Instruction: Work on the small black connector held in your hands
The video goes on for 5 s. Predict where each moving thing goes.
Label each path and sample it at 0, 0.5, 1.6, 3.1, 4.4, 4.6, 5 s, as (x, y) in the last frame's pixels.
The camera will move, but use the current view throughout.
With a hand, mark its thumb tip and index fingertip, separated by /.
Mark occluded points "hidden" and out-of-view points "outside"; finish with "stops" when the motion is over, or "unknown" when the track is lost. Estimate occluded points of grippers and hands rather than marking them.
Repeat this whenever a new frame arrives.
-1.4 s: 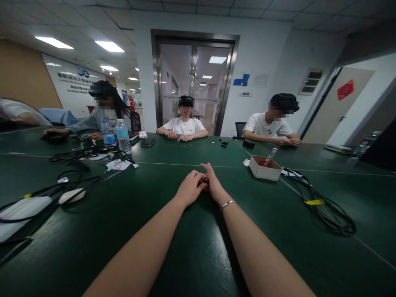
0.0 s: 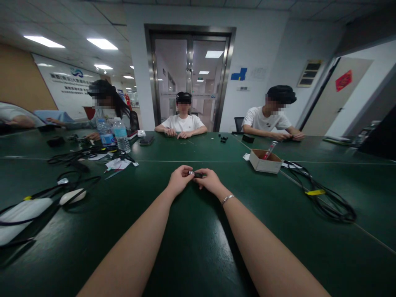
left hand: (193, 175)/(192, 170) (192, 172)/(191, 170) (188, 166)/(187, 178) (188, 170)/(188, 173) (188, 170)/(190, 172) (188, 170)/(190, 172) (187, 169)/(188, 169)
right hand: (194, 180)/(193, 175) (199, 176)/(197, 170) (197, 177)/(195, 170) (195, 171)/(197, 175) stops

